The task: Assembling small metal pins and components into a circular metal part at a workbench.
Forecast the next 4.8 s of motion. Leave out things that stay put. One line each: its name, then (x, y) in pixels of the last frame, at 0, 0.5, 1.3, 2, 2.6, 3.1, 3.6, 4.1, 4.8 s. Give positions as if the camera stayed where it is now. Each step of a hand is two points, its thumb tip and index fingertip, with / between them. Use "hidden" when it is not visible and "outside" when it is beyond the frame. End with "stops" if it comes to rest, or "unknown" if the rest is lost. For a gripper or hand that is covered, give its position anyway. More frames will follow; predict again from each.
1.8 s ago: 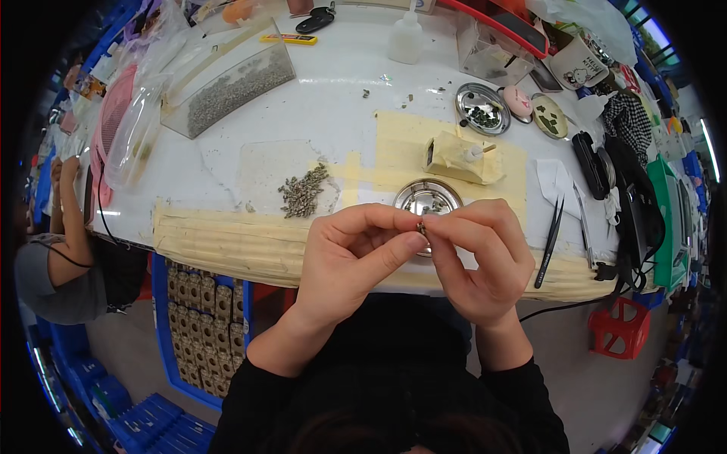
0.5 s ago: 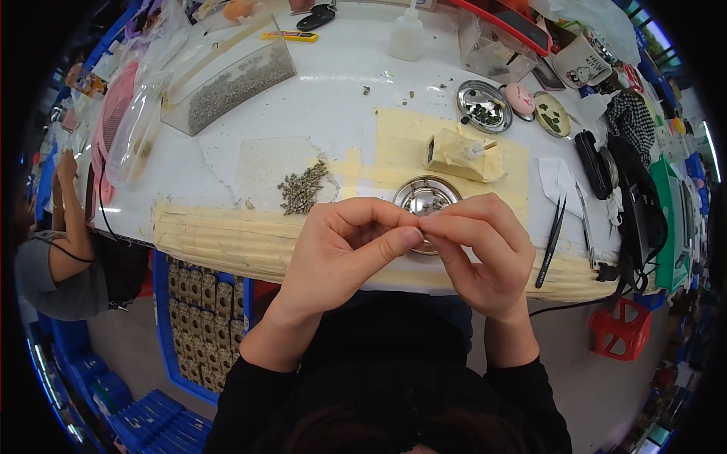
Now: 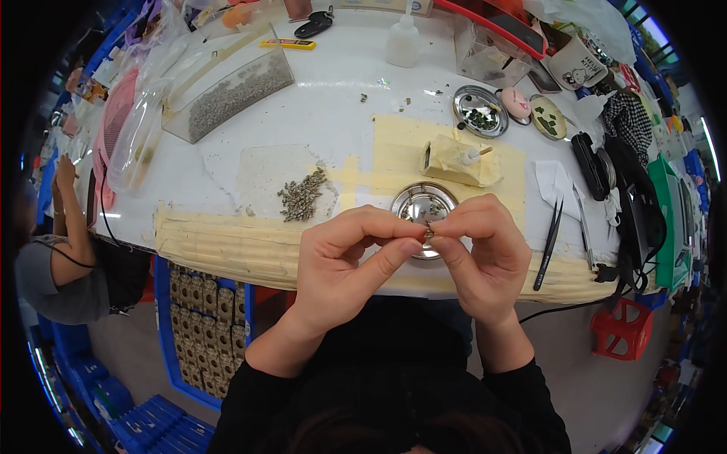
small metal jewelry piece: (428, 233) (417, 239) (419, 207) (422, 210) (422, 211) (421, 210) (422, 210) (416, 207) (415, 211)
thin glue applicator needle: (480, 153) (480, 153) (480, 153) (462, 197) (450, 201) (451, 198) (483, 194) (482, 151) (481, 155)
left hand: (408, 246)/(415, 228) (405, 251)/(407, 231) (405, 215)/(408, 201) (408, 216)/(411, 200) (408, 218)/(410, 202) (411, 218)/(410, 202) (407, 218)/(409, 202) stops
right hand: (427, 240)/(437, 228) (421, 240)/(422, 225) (514, 165)/(517, 148) (486, 194)/(481, 178) (476, 191)/(465, 183) (476, 191)/(466, 182) (516, 178)/(501, 175) (487, 154)/(497, 142) (437, 219)/(424, 209)

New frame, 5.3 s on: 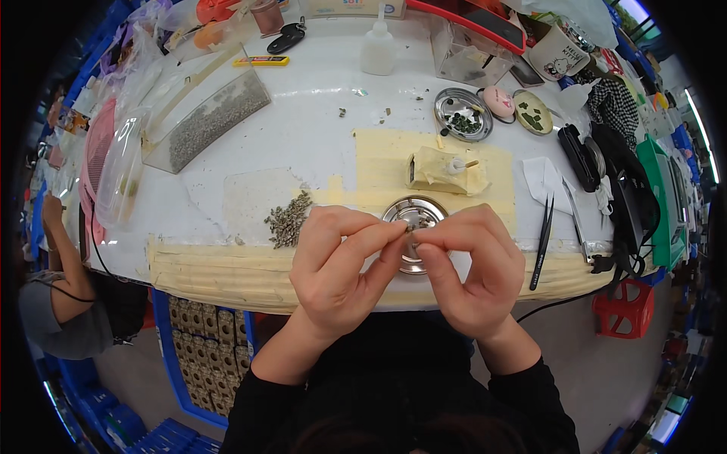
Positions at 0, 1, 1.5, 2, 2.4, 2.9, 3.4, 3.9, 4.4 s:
right hand: (412, 250)/(417, 233) (414, 252)/(405, 222) (415, 258)/(408, 222) (411, 268)/(407, 235) (411, 260)/(408, 218) (413, 257)/(402, 222) (414, 260)/(410, 222) (430, 251)/(413, 223) (413, 260)/(406, 222)

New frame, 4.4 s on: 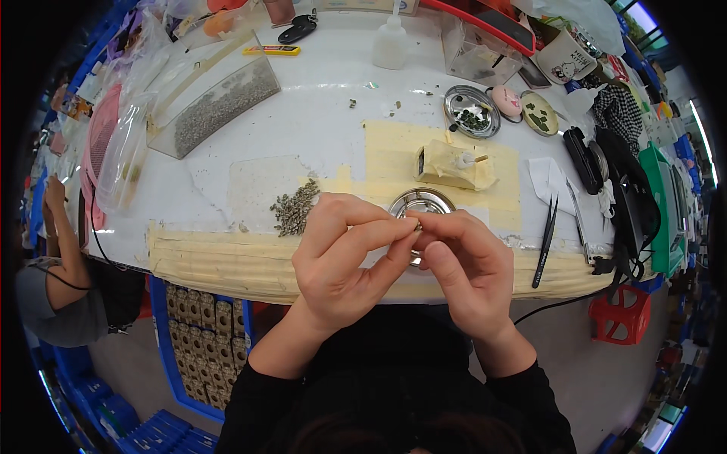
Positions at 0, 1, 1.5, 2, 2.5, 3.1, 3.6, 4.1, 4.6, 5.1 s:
small metal jewelry piece: (418, 226) (413, 220) (417, 225) (413, 223) (427, 286) (429, 275) (429, 271) (426, 264) (418, 260) (413, 249)
smartphone in red case: (483, 23) (483, 23) (483, 23) (483, 23) (483, 23) (483, 23) (483, 23) (483, 23) (483, 23) (467, 7)
left hand: (403, 232)/(405, 221) (401, 227)/(401, 214) (400, 228)/(403, 219) (401, 233)/(405, 220) (416, 290)/(423, 280) (409, 281)/(422, 271) (413, 276)/(423, 265) (411, 269)/(418, 260) (405, 264)/(406, 253) (400, 254)/(403, 246)
right hand: (420, 251)/(415, 214) (435, 251)/(425, 217) (434, 243)/(415, 220) (416, 252)/(416, 218) (426, 294)/(434, 279) (425, 281)/(435, 269) (438, 276)/(436, 267) (433, 280)/(429, 256) (447, 272)/(449, 246) (463, 27)/outside

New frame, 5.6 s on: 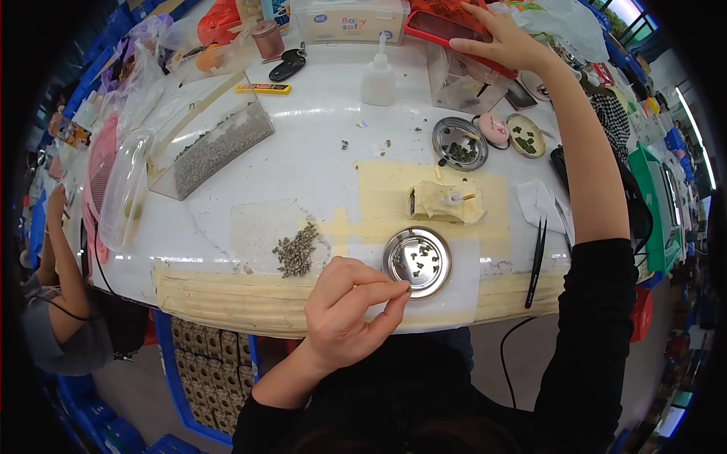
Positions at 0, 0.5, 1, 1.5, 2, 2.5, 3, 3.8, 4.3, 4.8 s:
small metal jewelry piece: (409, 288) (438, 288) (431, 290) (433, 292) (425, 286) (430, 288) (433, 291) (420, 269) hidden hidden
left hand: (398, 293)/(402, 286) (419, 293)/(430, 286) (414, 290)/(423, 283) (416, 293)/(427, 285) (412, 289)/(417, 281) (416, 290)/(425, 282) (419, 293)/(427, 286) (407, 280)/(411, 269) (388, 306)/(389, 301) (302, 273)/(294, 264)
right hand: (458, 43)/(474, 5) (452, 310)/(459, 259) (432, 301)/(434, 280) (423, 304)/(424, 281) (424, 297)/(426, 275) (429, 295)/(434, 278) (429, 303)/(426, 275) (449, 282)/(451, 255) (460, 309)/(463, 294) (295, 391)/(284, 379)

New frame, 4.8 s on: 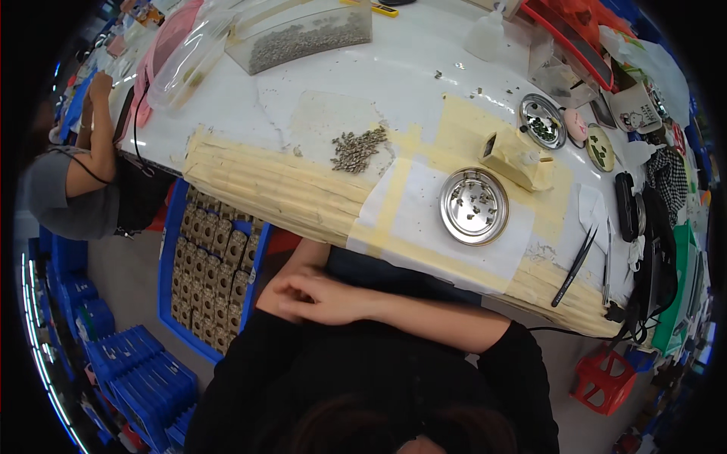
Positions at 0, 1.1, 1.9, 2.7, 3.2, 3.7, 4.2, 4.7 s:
small metal jewelry piece: hidden hidden hidden hidden hidden (343, 138) (455, 206) (462, 220)
left hand: (338, 198)/(333, 186) (336, 195)/(332, 182) (333, 199)/(329, 187) (343, 183)/(339, 169) (316, 250)/(315, 237) (327, 147)/(334, 133) (429, 212)/(447, 197) (448, 226)/(461, 206)
right hand: (288, 308)/(281, 292) (286, 348)/(285, 313) (299, 300)/(306, 276) (372, 256)/(371, 276) (392, 278)/(392, 293) (390, 304)/(392, 312) (463, 219)/(470, 214) (466, 219)/(458, 220)

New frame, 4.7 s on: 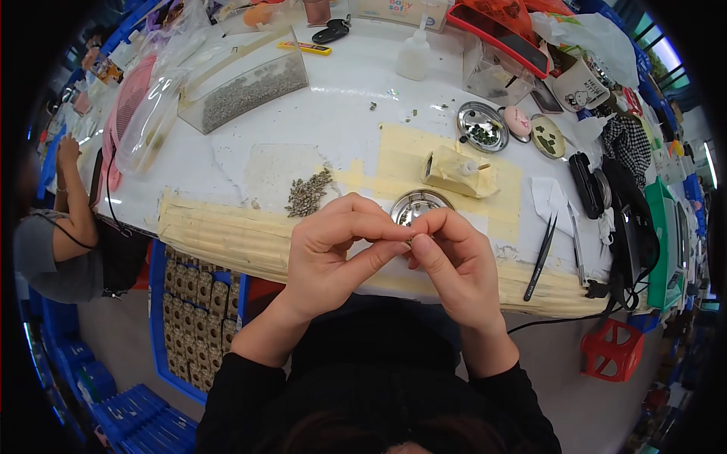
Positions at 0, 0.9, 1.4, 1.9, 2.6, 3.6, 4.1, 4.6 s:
thin glue applicator needle: (479, 168) (479, 168) (479, 168) (479, 168) (479, 168) (479, 168) (491, 167) (444, 215)
small metal jewelry piece: (410, 241) (412, 244) (415, 253) (408, 236) (411, 233) (405, 218) (405, 219) (410, 225)
left hand: (398, 249)/(406, 228) (402, 250)/(411, 230) (402, 261)/(410, 244) (395, 238)/(402, 222) (403, 240)/(404, 224) (392, 226)/(397, 213) (394, 227)/(396, 213) (396, 233)/(401, 217)
right hand: (414, 240)/(408, 241) (419, 237)/(409, 242) (421, 241)/(407, 249) (412, 239)/(420, 231) (414, 239)/(425, 235) (496, 188)/(504, 175) (502, 175)/(509, 170) (475, 211)/(462, 197)

